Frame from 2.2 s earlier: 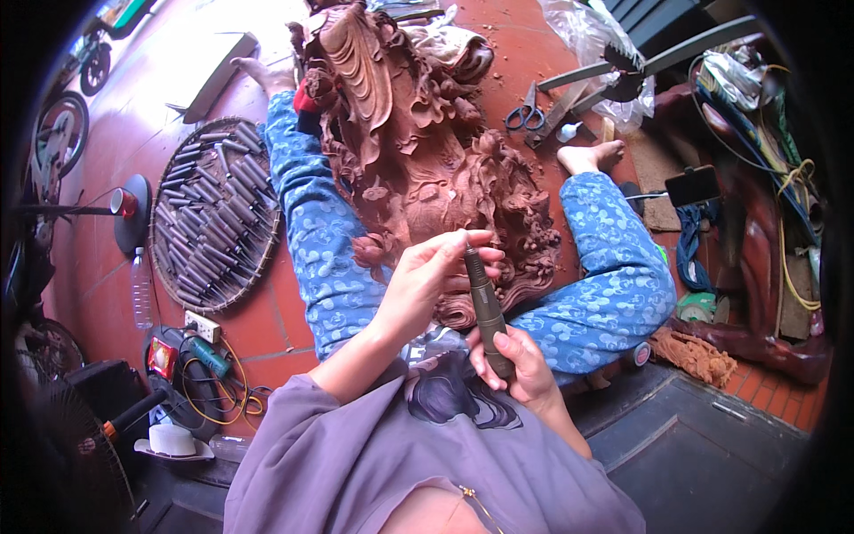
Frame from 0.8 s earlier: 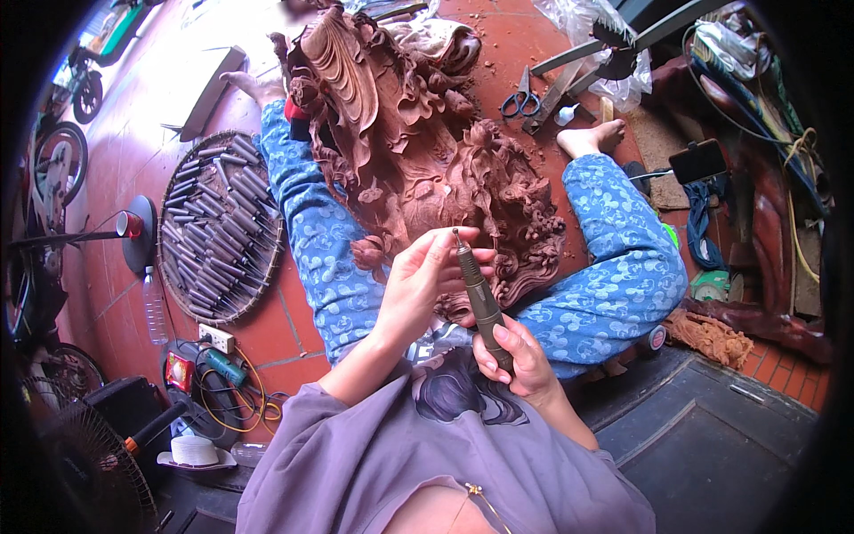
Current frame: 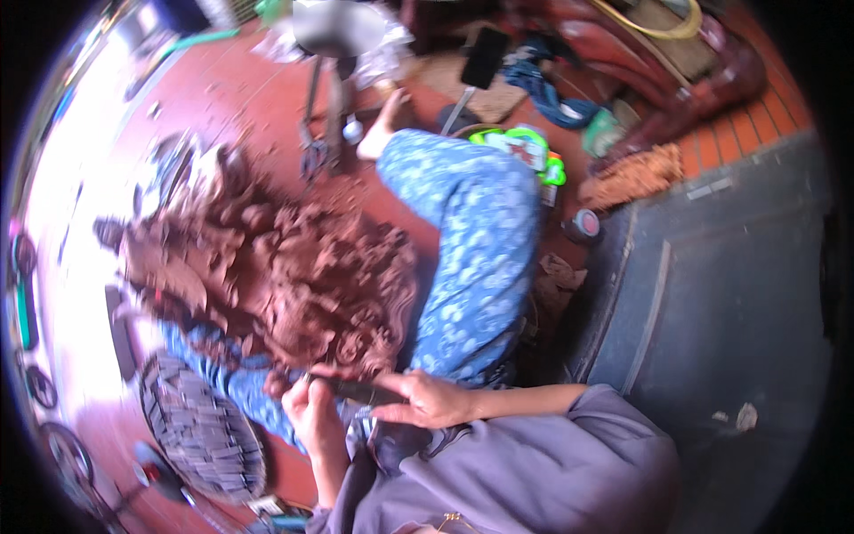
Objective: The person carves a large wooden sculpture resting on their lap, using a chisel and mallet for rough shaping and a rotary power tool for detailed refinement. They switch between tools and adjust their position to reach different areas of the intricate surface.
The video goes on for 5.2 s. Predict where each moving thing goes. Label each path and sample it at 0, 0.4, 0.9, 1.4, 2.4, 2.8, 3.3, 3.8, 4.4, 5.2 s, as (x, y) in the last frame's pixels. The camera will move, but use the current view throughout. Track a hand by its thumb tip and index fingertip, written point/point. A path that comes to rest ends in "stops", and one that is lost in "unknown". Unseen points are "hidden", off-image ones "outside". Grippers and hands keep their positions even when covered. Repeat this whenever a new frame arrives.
dark green rotary carving tool: (358, 391) (349, 388) (345, 376) (327, 269) (278, 341) (299, 346) (307, 342) (313, 343) (323, 347) (323, 344)
left hand: (318, 383)/(331, 373) (262, 377)/(289, 361) (254, 376)/(279, 347) (270, 290)/(309, 248) (278, 326)/(281, 298) (294, 324)/(301, 297) (296, 322)/(308, 287) (300, 322)/(312, 286) (309, 325)/(324, 291) (307, 323)/(321, 290)
right hand: (376, 415)/(368, 391) (498, 230)/(499, 215) (522, 212)/(519, 184) (399, 277)/(311, 161) (291, 325)/(278, 310) (303, 328)/(283, 312) (302, 326)/(284, 310) (310, 325)/(289, 307) (321, 330)/(300, 311) (323, 328)/(299, 310)

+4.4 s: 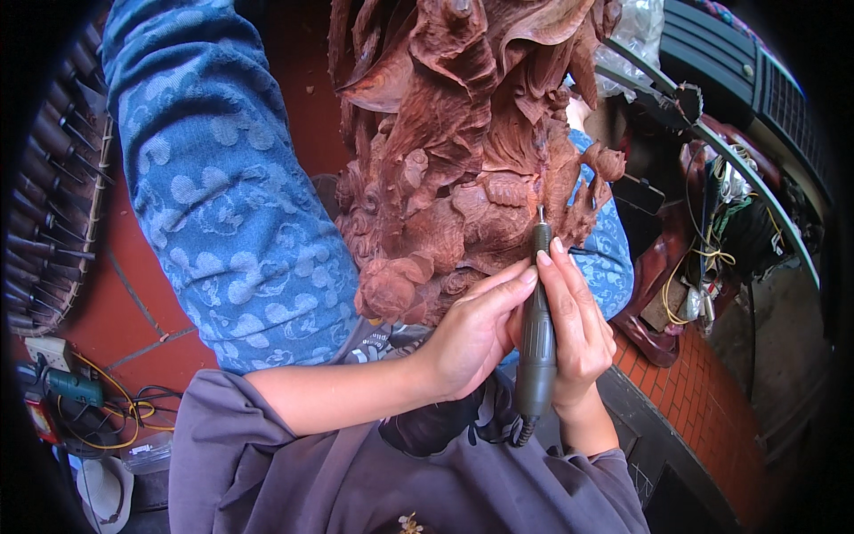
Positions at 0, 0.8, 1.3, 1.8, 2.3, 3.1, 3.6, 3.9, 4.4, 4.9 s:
dark green rotary carving tool: (538, 324) (541, 322) (540, 322) (543, 334) (542, 315) (542, 323) (541, 322) (541, 326) (543, 326) (562, 339)
left hand: (527, 269)/(556, 249) (530, 266)/(558, 246) (530, 265)/(556, 245) (533, 278)/(559, 257) (533, 260)/(559, 240) (536, 270)/(565, 257) (534, 270)/(563, 257) (535, 274)/(562, 264) (539, 269)/(566, 262) (549, 290)/(572, 277)
right hand: (538, 296)/(548, 253) (538, 293)/(549, 251) (538, 291)/(548, 250) (538, 303)/(552, 263) (535, 283)/(551, 245) (531, 287)/(552, 252) (535, 285)/(554, 255) (533, 288)/(554, 257) (535, 286)/(556, 254) (548, 302)/(567, 270)

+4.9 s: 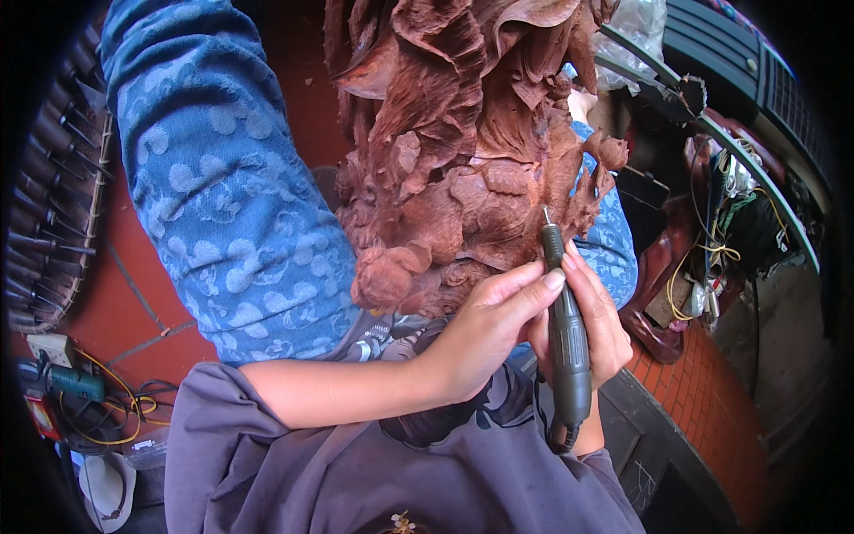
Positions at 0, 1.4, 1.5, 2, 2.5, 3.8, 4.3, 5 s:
dark green rotary carving tool: (566, 330) (567, 294) (565, 302) (567, 302) (564, 286) (553, 276) (550, 279) (549, 287)
left hand: (552, 279)/(576, 266) (542, 223)/(575, 228) (541, 230)/(574, 235) (541, 230)/(575, 230) (538, 220)/(572, 219) (528, 220)/(564, 217) (527, 224)/(562, 221) (533, 231)/(565, 221)
right hand: (552, 292)/(571, 258) (555, 261)/(567, 207) (558, 270)/(566, 216) (560, 268)/(567, 212) (561, 256)/(567, 201) (558, 249)/(564, 193) (556, 251)/(563, 195) (555, 261)/(560, 203)

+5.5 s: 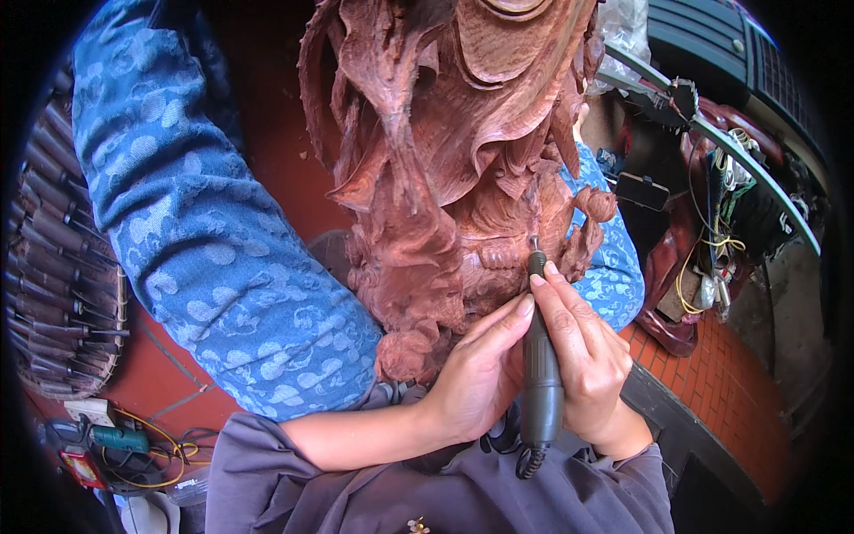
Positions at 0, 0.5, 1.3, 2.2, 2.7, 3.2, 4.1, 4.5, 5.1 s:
dark green rotary carving tool: (540, 351) (539, 348) (687, 212) (657, 182) (656, 169) (655, 169) (657, 170) (660, 175) (659, 180)
left hand: (522, 305)/(555, 284) (520, 296)/(553, 279) (671, 335)/(618, 226) (637, 311)/(563, 213) (634, 293)/(573, 197) (635, 294)/(567, 194) (634, 290)/(568, 189) (635, 300)/(568, 199) (634, 297)/(566, 196)
right hand: (545, 329)/(547, 281) (545, 322)/(548, 271) (654, 226)/(661, 185) (598, 218)/(607, 189) (601, 202)/(609, 175) (604, 203)/(613, 177) stops

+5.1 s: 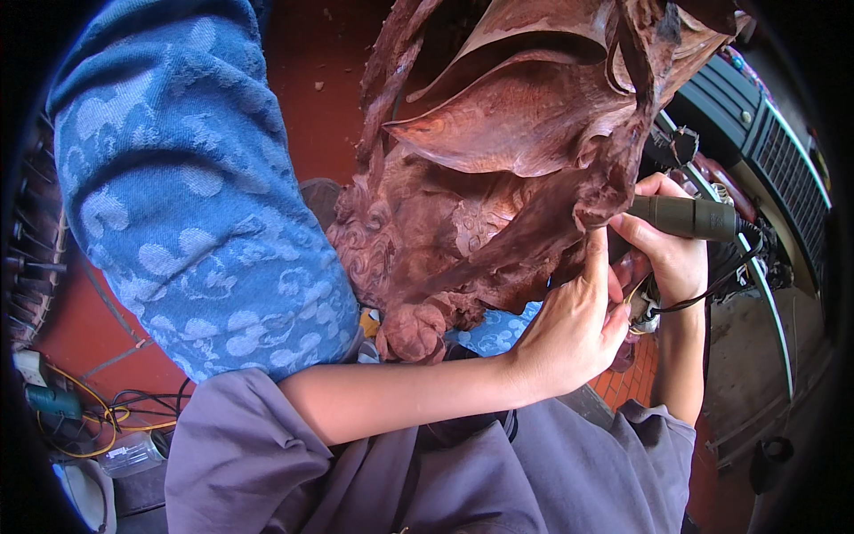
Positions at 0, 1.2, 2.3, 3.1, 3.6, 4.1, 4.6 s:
dark green rotary carving tool: (669, 215) (668, 211) (659, 248) (656, 248) (656, 250) (653, 256) (588, 380)
left hand: (618, 310)/(580, 204) (618, 308)/(582, 203) (632, 236)/(648, 230) (625, 224)/(647, 216) (626, 229)/(647, 222) (628, 239)/(649, 230) (579, 364)/(586, 364)
right hand: (614, 219)/(627, 200) (612, 218)/(621, 196) (602, 239)/(619, 225) (601, 235)/(619, 216) (602, 244)/(618, 224) (600, 251)/(618, 229) (565, 358)/(585, 328)

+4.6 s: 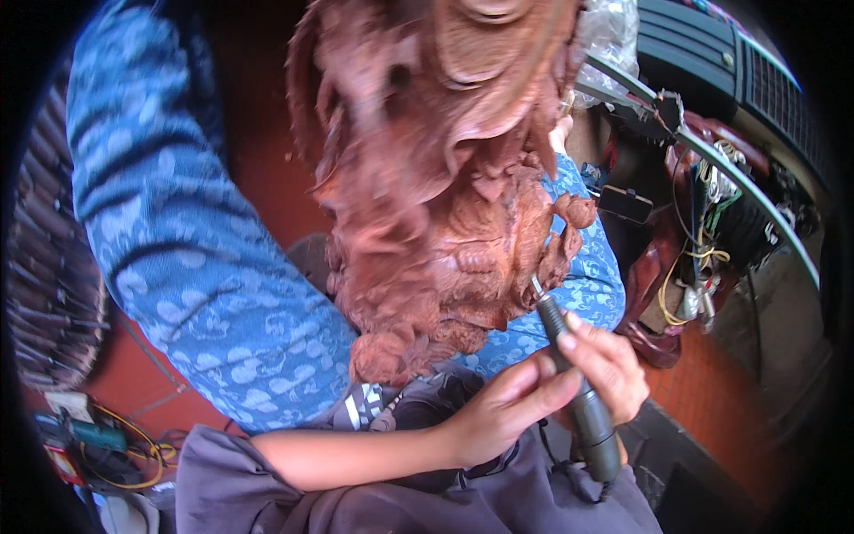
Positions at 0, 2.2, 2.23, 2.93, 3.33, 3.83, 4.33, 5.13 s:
dark green rotary carving tool: (579, 390) (516, 382) (515, 381) (514, 373) (518, 381) (515, 383) (516, 384) (500, 368)
left hand: (566, 374)/(583, 373) (510, 350)/(524, 350) (508, 350)/(522, 349) (504, 341)/(514, 351) (507, 354)/(515, 367) (500, 353)/(515, 360) (492, 355)/(508, 367) (480, 332)/(504, 310)
right hand: (547, 369)/(563, 335) (487, 343)/(506, 317) (486, 342)/(505, 316) (489, 333)/(506, 308) (484, 353)/(507, 318) (487, 354)/(506, 321) (494, 350)/(507, 327) (484, 322)/(498, 295)

